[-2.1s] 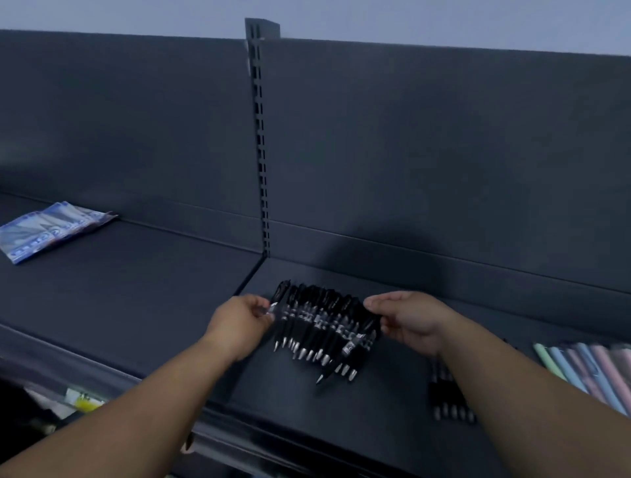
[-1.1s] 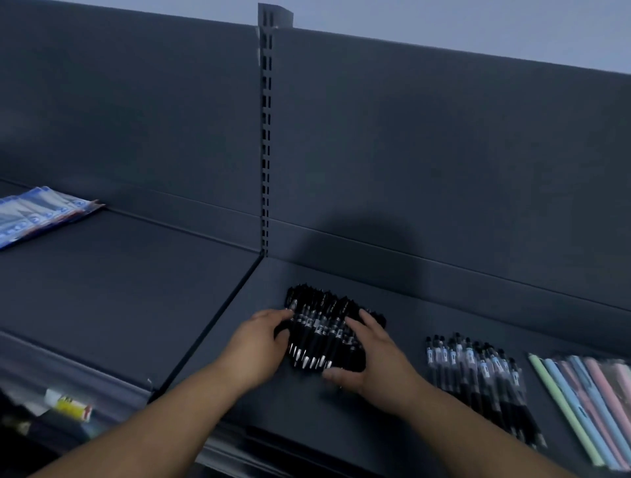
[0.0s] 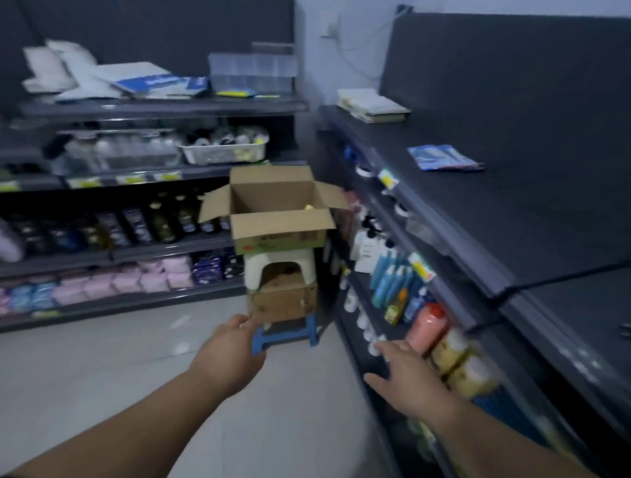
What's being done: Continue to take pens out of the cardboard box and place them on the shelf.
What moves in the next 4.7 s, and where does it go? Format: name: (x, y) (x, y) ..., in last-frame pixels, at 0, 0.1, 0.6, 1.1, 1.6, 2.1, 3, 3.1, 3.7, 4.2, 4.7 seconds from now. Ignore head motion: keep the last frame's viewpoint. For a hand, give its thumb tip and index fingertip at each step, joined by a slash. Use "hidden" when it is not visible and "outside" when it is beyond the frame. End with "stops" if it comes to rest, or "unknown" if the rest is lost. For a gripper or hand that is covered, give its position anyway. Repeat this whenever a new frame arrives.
handful of clear gel pens: hidden hidden hidden hidden (287, 223) (290, 238) (296, 229) (295, 225) (301, 191) (337, 189) (495, 360)
pink pen: hidden hidden hidden hidden (272, 235) (272, 235) (271, 237) (271, 236) (277, 194) (311, 183) (453, 302)
black pen: hidden hidden hidden hidden hidden hidden (282, 238) (280, 238) (282, 198) (319, 188) (468, 322)
left hand: (267, 345)/(265, 313) (230, 343)/(229, 311) (196, 281)/(191, 261) (248, 203)/(243, 193) (263, 223)/(257, 216) (271, 230)/(267, 224) (267, 235)/(265, 242) (266, 235)/(266, 242) (280, 197)/(281, 198) (320, 183)/(323, 180) (473, 312)/(487, 311)
right hand: (364, 370)/(374, 338) (332, 360)/(344, 330) (285, 280)/(293, 264) (300, 201)/(302, 194) (291, 221)/(295, 214) (293, 238)/(294, 237) (292, 228)/(296, 232) (290, 226)/(294, 229) (295, 184)/(294, 189) (339, 179)/(333, 182) (505, 315)/(493, 331)

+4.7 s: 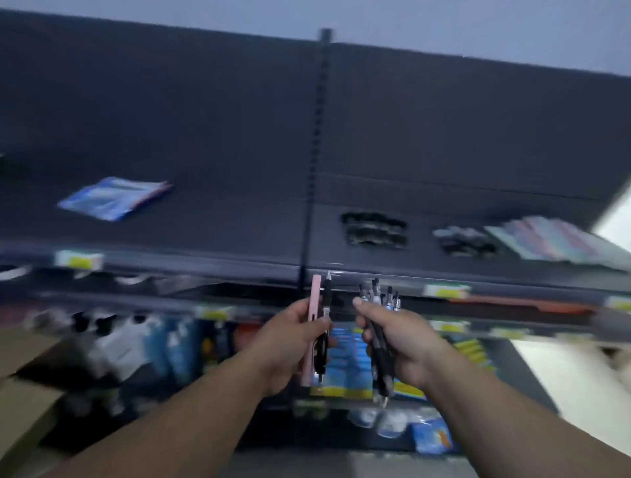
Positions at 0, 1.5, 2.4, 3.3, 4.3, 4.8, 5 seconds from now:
handful of clear gel pens: (381, 337) (630, 245) (579, 203) (428, 223) (442, 226) (463, 233) (482, 239)
pink pen: (312, 328) (578, 232) hidden hidden hidden hidden hidden
black pen: (323, 327) (606, 236) (555, 203) (370, 195) (361, 219) (341, 227) (341, 227)
left hand: (328, 319)/(335, 309) (566, 222)/(579, 225) (556, 201)/(558, 203) (381, 193)/(381, 197) (372, 214)/(367, 209) (456, 235)/(452, 227) (442, 238)/(439, 232)
right hand: (349, 302)/(357, 320) (608, 223)/(611, 229) (556, 186)/(558, 193) (408, 206)/(407, 215) (423, 213)/(423, 218) (451, 222)/(444, 227) (464, 221)/(463, 225)

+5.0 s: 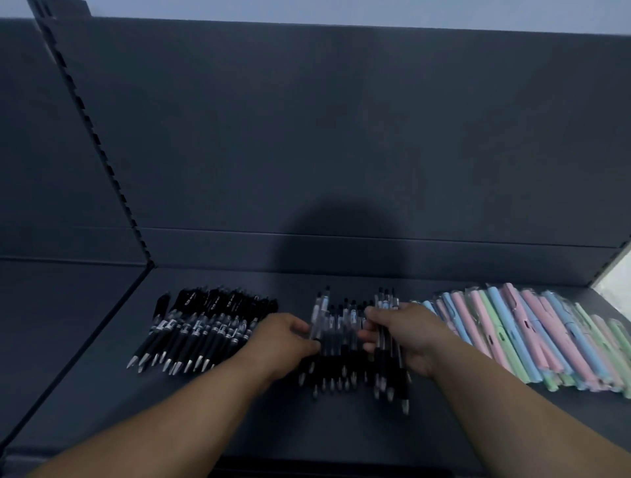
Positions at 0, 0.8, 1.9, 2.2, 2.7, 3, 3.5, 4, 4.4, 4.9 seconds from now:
pile of clear gel pens: (340, 347) (340, 347) (340, 347) (344, 349) (350, 340) (363, 335) (369, 327) (390, 337) (430, 352) (439, 363)
handful of clear gel pens: (388, 347) (386, 346) (385, 341) (368, 342) hidden hidden hidden hidden hidden hidden
left hand: (319, 346)/(314, 336) (311, 339)/(299, 322) (321, 344)/(310, 337) (324, 346)/(311, 333) (327, 338)/(324, 319) (333, 320)/(327, 301) (347, 305)/(337, 283) (327, 320)/(305, 298) (365, 366)/(326, 309) (372, 399)/(339, 313)
right hand: (362, 311)/(364, 314) (368, 315)/(361, 318) (362, 311)/(365, 299) (356, 312)/(382, 270) (367, 329)/(362, 310) (364, 318)/(371, 294) (359, 375)/(366, 295) (364, 326)/(365, 293) (382, 391)/(381, 302) (391, 410)/(375, 301)

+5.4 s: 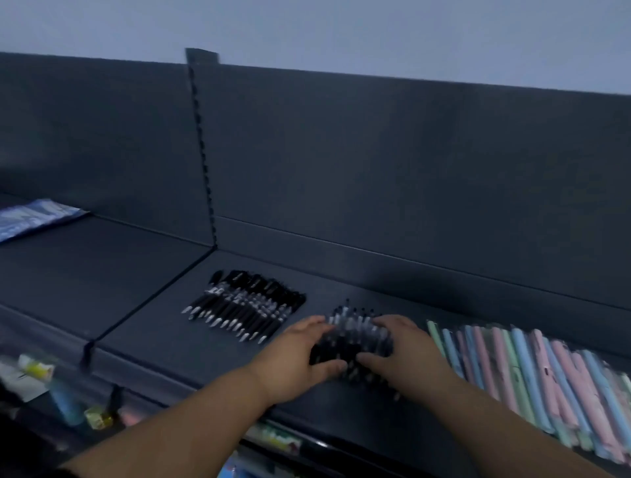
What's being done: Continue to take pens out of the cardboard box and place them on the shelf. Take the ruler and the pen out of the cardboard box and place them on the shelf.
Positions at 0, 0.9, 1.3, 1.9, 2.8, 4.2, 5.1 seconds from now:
bundle of clear rulers in yellow-tab sleeves: hidden hidden outside outside outside outside (88, 237)
left hand: (343, 362)/(334, 317) outside outside outside outside outside (61, 260)/(69, 254)
right hand: (356, 357)/(367, 319) outside outside outside outside outside (88, 229)/(116, 232)

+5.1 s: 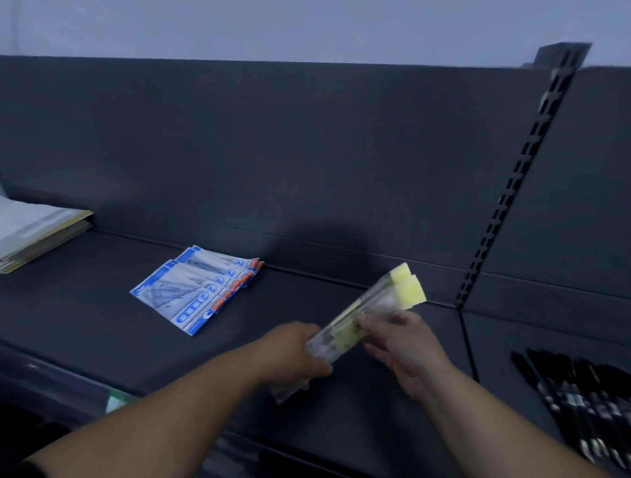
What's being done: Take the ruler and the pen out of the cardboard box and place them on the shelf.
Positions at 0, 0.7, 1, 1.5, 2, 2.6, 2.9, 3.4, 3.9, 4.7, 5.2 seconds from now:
bundle of clear rulers in yellow-tab sleeves: (353, 327) (358, 347) (363, 312) (371, 321) (366, 325) (405, 316) stops
left hand: (330, 368)/(325, 353) (323, 344)/(315, 316) (328, 300)/(320, 285) (349, 319)/(336, 282) (340, 315)/(335, 284) (278, 363)/(265, 326) (156, 438)/(139, 392) outside outside outside outside
right hand: (355, 317)/(368, 311) (386, 357)/(384, 341) (392, 316)/(393, 311) (369, 321)/(386, 292) (369, 331)/(384, 298) (322, 351)/(320, 320) (217, 407)/(215, 361) outside outside outside outside

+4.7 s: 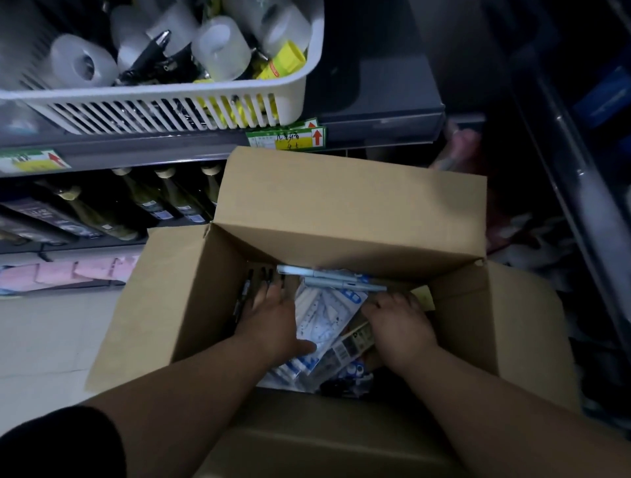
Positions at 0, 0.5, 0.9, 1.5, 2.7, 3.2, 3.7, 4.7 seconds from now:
small bundle of clear rulers in yellow-tab sleeves: (357, 342) (355, 340) (365, 334) (481, 354) outside outside stops
blue and white set square packet: (320, 323) (321, 325) (309, 330) (409, 273) hidden hidden hidden outside
left hand: (317, 343)/(291, 277) (321, 333)/(302, 316) (296, 334)/(289, 330) (359, 300)/(355, 292) unknown
right hand: (365, 350)/(363, 300) (379, 319)/(363, 312) (373, 338)/(367, 327) (563, 445)/(546, 383) unknown

